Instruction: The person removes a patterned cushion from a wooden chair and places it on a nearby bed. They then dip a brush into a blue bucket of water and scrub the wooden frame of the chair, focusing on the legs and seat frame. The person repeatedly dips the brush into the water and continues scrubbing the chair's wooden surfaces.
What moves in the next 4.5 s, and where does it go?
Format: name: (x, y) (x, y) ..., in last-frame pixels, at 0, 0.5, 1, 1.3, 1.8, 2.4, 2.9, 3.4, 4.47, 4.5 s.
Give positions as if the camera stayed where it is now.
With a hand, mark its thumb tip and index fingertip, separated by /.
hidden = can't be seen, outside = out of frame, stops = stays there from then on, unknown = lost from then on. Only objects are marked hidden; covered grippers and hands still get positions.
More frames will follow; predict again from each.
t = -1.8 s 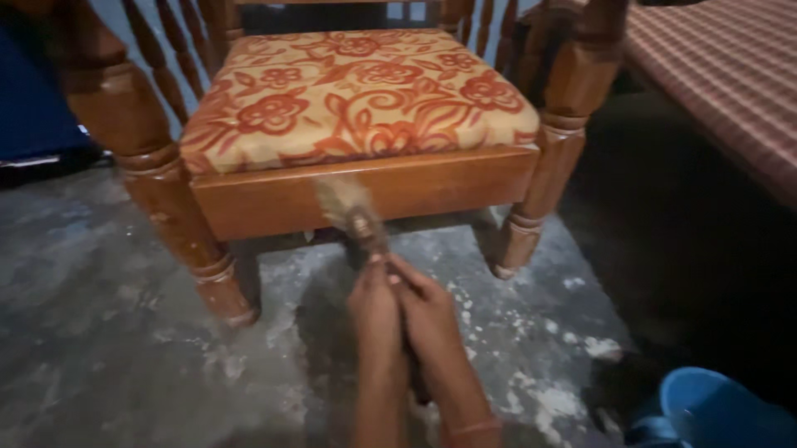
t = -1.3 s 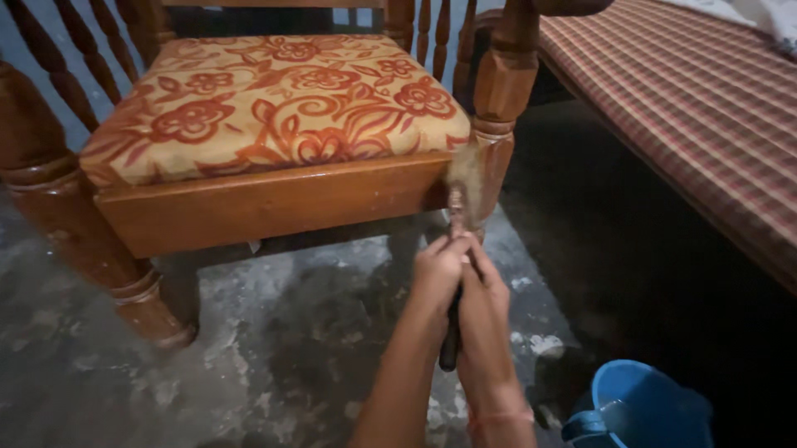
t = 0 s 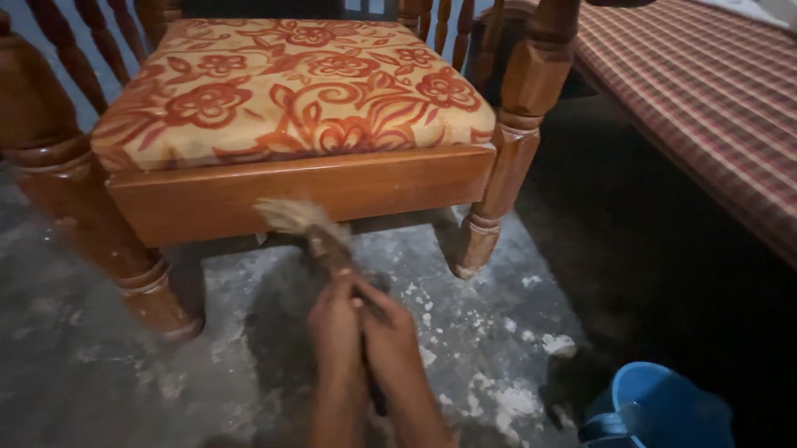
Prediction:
wide paintbrush with black handle: (334, 256) (468, 241) (321, 252) (226, 272) (291, 260) (420, 216) (462, 216) (475, 219) (463, 233) (463, 229)
left hand: (343, 276)/(357, 280) (470, 262)/(472, 266) (330, 272)/(333, 266) (245, 291)/(251, 283) (305, 279)/(318, 279) (429, 245)/(437, 258) (468, 218)/(480, 245) (473, 228)/(482, 246) (469, 230)/(481, 262) (468, 224)/(480, 257)
right hand: (356, 303)/(351, 281) (473, 287)/(471, 265) (340, 300)/(334, 279) (264, 317)/(253, 300) (327, 307)/(315, 288) (442, 252)/(432, 246) (482, 210)/(473, 232) (502, 213)/(492, 219) (483, 223)/(479, 239) (483, 220)/(479, 234)

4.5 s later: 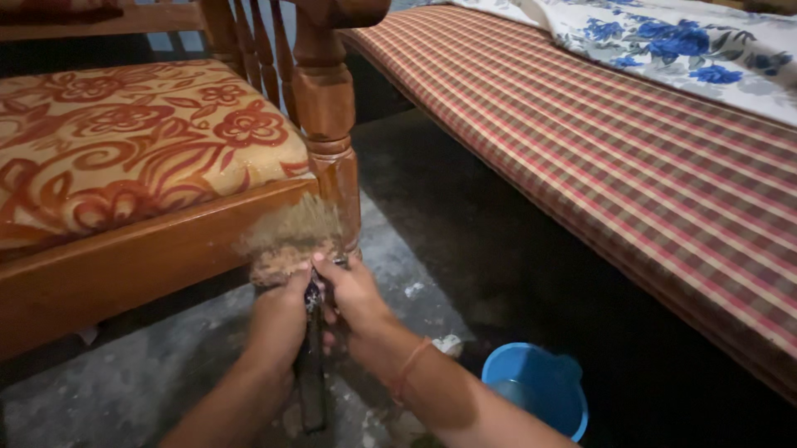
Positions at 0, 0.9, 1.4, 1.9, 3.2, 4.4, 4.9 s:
wide paintbrush with black handle: (300, 273) (269, 340) (229, 321) (215, 343) (104, 360) outside outside
left hand: (304, 266)/(326, 297) (274, 340)/(298, 368) (227, 314)/(263, 338) (216, 338)/(241, 344) (77, 362)/(134, 369) outside outside/(26, 429)
right hand: (318, 257)/(320, 273) (286, 324)/(278, 339) (245, 299)/(256, 310) (235, 328)/(237, 332) (122, 336)/(124, 328) (53, 431)/outside (6, 425)/(16, 426)

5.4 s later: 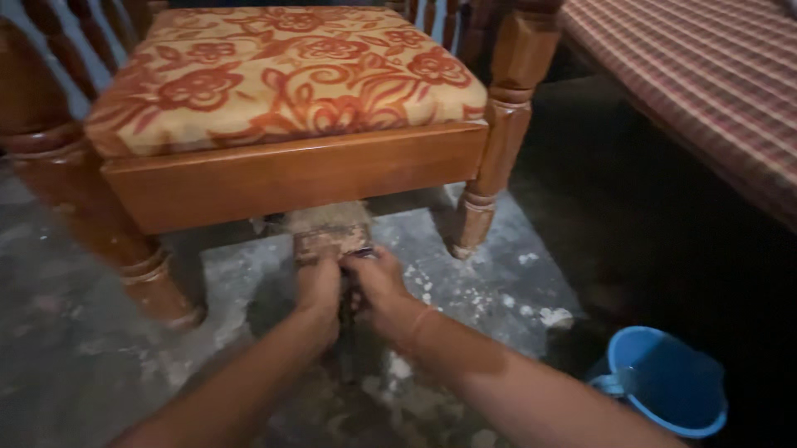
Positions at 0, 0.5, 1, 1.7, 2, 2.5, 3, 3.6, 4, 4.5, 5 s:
wide paintbrush with black handle: (334, 246) (452, 238) (464, 234) (329, 257) (256, 272) (246, 273) (398, 242) (460, 233) (374, 250) (231, 274) (280, 274)
left hand: (327, 246)/(343, 261) (449, 233)/(462, 253) (461, 228)/(471, 248) (326, 260)/(334, 274) (252, 273)/(258, 286) (239, 270)/(252, 288) (395, 238)/(401, 257) (457, 230)/(460, 246) (372, 249)/(376, 265) (226, 270)/(224, 283) (283, 271)/(301, 292)
right hand: (341, 257)/(347, 254) (462, 246)/(465, 238) (475, 244)/(483, 232) (335, 265)/(344, 246) (266, 283)/(276, 260) (259, 277)/(259, 254) (414, 254)/(424, 231) (470, 244)/(482, 228) (387, 258)/(388, 237) (250, 288)/(262, 256) (317, 283)/(325, 265)

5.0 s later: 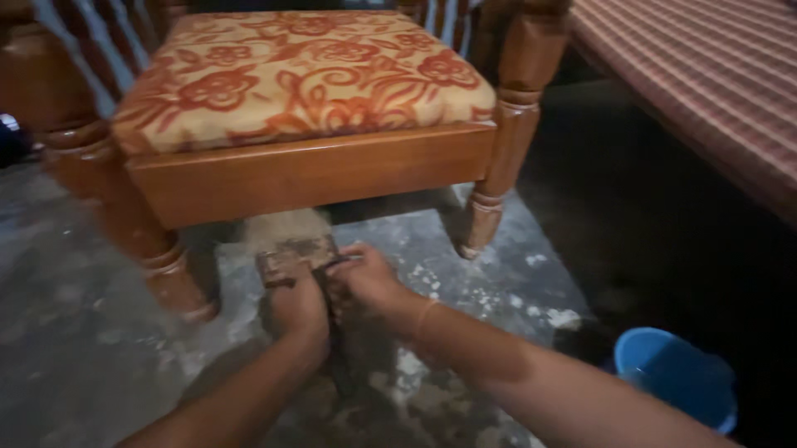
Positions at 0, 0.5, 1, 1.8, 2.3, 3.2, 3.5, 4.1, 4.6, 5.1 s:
wide paintbrush with black handle: (300, 264) (485, 269) (533, 303) (384, 284) (57, 311) outside outside outside outside outside
small blue plastic bucket with handle and spout: (675, 377) (650, 383) (636, 383) (460, 336) (166, 363) (1, 365) (40, 391) (24, 373) outside outside
left hand: (303, 261)/(320, 282) (512, 269)/(499, 272) (573, 323)/(551, 314) (386, 307)/(371, 299) (17, 347)/(30, 336) outside outside outside outside outside
right hand: (334, 274)/(341, 257) (588, 287)/(575, 269) (601, 346)/(586, 326) (489, 302)/(477, 291) (233, 326)/(234, 322) (48, 378)/(61, 344) (32, 369)/(42, 352) (63, 380)/(78, 362) outside/(12, 394) outside

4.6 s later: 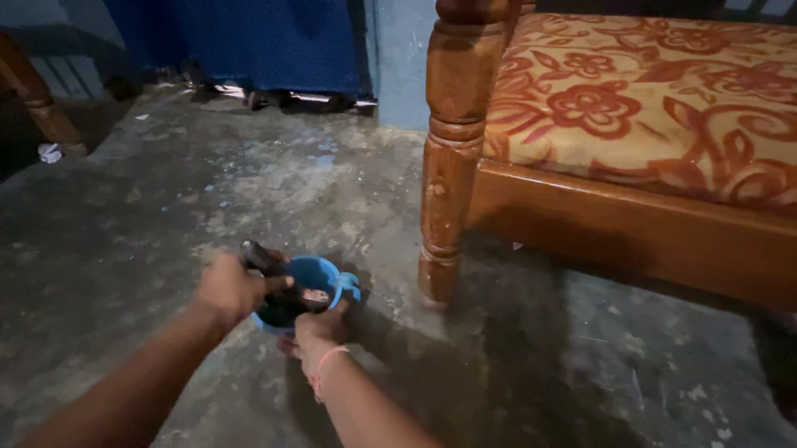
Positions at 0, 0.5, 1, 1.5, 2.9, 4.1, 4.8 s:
wide paintbrush with black handle: (289, 291) (252, 316) (250, 312) (229, 315) (237, 312) (238, 301) (211, 299)
small blue plastic bucket with handle and spout: (299, 295) (254, 338) (227, 359) (123, 402) stops
left hand: (287, 283)/(281, 262) (256, 303)/(229, 306) (239, 322)/(226, 299) (204, 296)/(190, 284) (216, 284)/(223, 265) (246, 297)/(223, 289) (206, 277)/(187, 277)
right hand: (304, 323)/(328, 295) (251, 349)/(278, 316) (269, 353)/(294, 323) (196, 293)/(214, 259) (215, 284)/(225, 261) (250, 291)/(248, 272) (262, 295)/(264, 280)

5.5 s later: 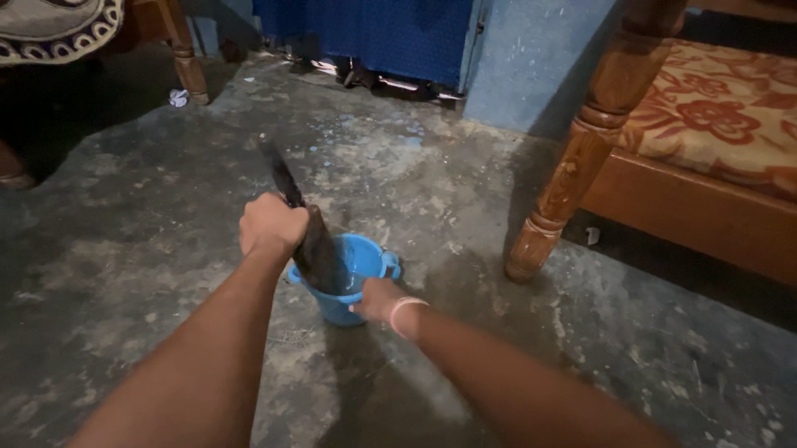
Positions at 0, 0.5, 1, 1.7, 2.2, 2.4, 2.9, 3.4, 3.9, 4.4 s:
wide paintbrush with black handle: (306, 229) (289, 218) (289, 220) (309, 210) (331, 228) (333, 233) (336, 244) (327, 240) (297, 227) (298, 222)
left hand: (306, 210)/(291, 209) (275, 200)/(265, 197) (276, 199)/(268, 193) (307, 194)/(298, 185) (320, 209)/(316, 216) (325, 209)/(321, 220) (325, 216)/(323, 230) (313, 217)/(313, 227) (281, 203)/(272, 201) (297, 205)/(280, 197)
right hand: (351, 308)/(364, 298) (363, 297)/(378, 290) (363, 298)/(378, 293) (362, 284)/(374, 273) (367, 294)/(363, 294) (364, 293)/(355, 288) (369, 295)/(366, 284) (367, 296)/(364, 288) (369, 289)/(368, 288) (370, 296)/(382, 276)

